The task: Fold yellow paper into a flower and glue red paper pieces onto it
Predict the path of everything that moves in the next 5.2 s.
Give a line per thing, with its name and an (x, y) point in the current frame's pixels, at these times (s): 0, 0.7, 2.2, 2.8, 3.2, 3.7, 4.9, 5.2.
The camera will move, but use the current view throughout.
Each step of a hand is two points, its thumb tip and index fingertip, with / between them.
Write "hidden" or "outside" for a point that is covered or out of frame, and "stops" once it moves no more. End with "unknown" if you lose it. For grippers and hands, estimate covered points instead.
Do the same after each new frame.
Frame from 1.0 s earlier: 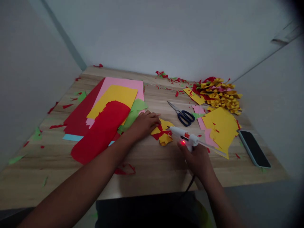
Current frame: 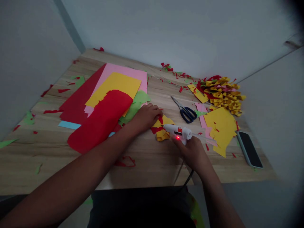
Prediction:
white hot glue gun: (179, 132) (180, 134) (189, 130) (198, 136) (202, 139) stops
left hand: (159, 117)/(162, 116) (159, 117)/(161, 117) (156, 117)/(163, 116) (170, 119)/(171, 114) (171, 113)/(171, 112) (155, 117)/(158, 114) (154, 124)/(160, 120) (156, 125)/(158, 124)
right hand: (174, 137)/(173, 137) (175, 139)/(175, 140) (179, 134)/(179, 139) (190, 138)/(184, 140) (194, 142)/(188, 142) (194, 141)/(188, 142) stops

